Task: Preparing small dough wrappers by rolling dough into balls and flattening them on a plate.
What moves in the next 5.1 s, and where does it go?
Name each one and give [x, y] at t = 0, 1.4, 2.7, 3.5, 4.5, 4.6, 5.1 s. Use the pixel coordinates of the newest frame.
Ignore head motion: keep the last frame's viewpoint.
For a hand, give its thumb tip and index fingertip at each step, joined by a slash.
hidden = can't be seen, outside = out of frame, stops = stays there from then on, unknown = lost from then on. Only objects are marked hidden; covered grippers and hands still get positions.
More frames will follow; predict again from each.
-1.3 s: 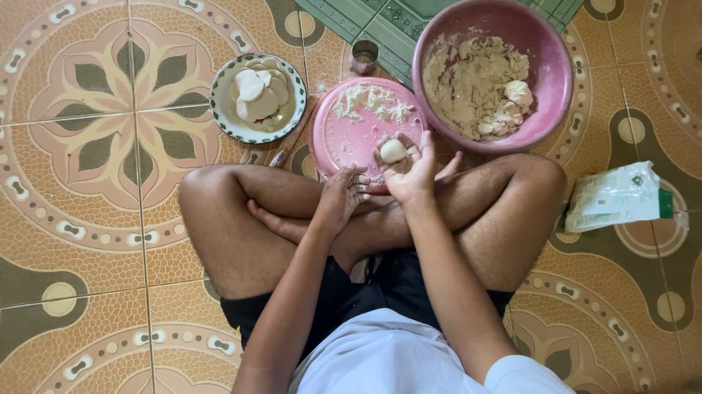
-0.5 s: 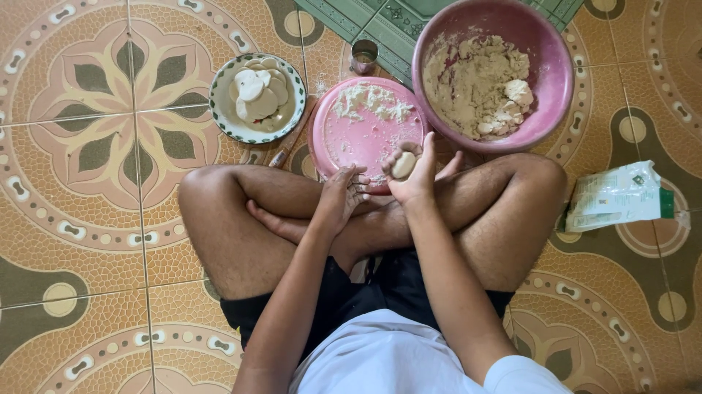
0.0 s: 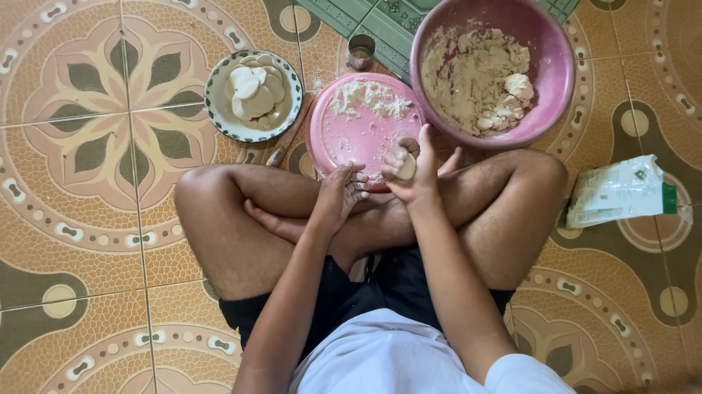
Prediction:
small white dough piece: [406, 167] [393, 148] [395, 166] [394, 152] [396, 163] [395, 163] [383, 146]
right hand: [432, 125]/[403, 140] [410, 124]/[391, 131] [406, 128]/[395, 147] [416, 120]/[384, 134] [418, 121]/[389, 136] [410, 123]/[393, 135] [399, 125]/[385, 134]

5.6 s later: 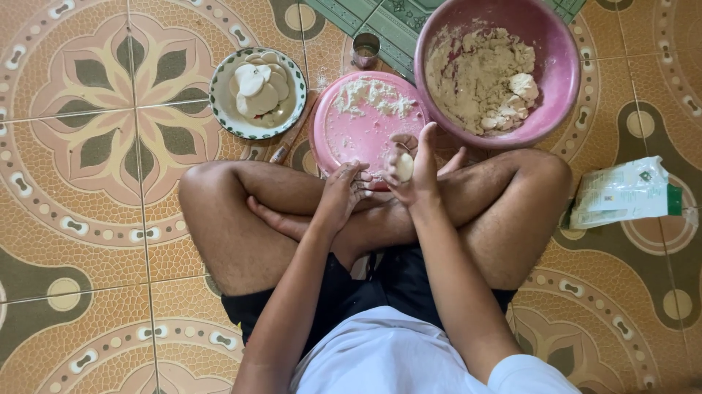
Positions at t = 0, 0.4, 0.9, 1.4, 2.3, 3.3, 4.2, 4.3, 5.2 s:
small white dough piece: [404, 167] [391, 153] [407, 169] [393, 145] [406, 140] [371, 146] [353, 141] [353, 142] [354, 150]
left hand: [356, 158]/[367, 164] [357, 159]/[367, 164] [356, 160]/[366, 165] [356, 160]/[367, 165] [356, 160]/[366, 165] [356, 150]/[364, 153] [353, 148]/[349, 137] [353, 150]/[350, 139] [353, 151]/[353, 143]
right hand: [437, 125]/[395, 137] [426, 127]/[399, 134] [436, 124]/[403, 143] [414, 131]/[402, 130] [420, 124]/[401, 128] [372, 136]/[375, 112] [357, 148]/[360, 139] [357, 150]/[358, 144] [358, 151]/[359, 150]

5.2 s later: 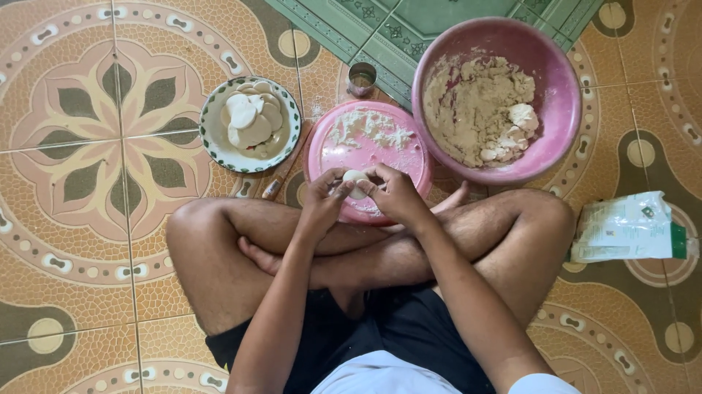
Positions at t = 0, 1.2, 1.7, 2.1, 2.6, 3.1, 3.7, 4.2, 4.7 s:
left hand: [355, 182]/[354, 173] [358, 195]/[358, 189] [359, 189]/[357, 183] [362, 191]/[354, 179] [352, 184]/[347, 176] [363, 195]/[356, 186] [363, 194]/[353, 184] [359, 189]/[352, 183] [354, 189]/[350, 181]

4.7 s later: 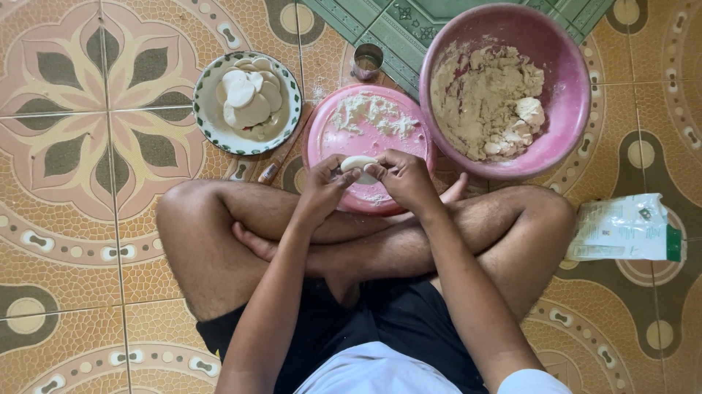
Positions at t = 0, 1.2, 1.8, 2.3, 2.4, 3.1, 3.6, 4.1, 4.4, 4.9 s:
right hand: [368, 168]/[370, 168] [363, 166]/[365, 163] [359, 173]/[362, 160] [358, 172]/[363, 166] [358, 171]/[366, 170] [361, 174]/[362, 166] [359, 181]/[364, 179] [363, 169]/[367, 170] stops

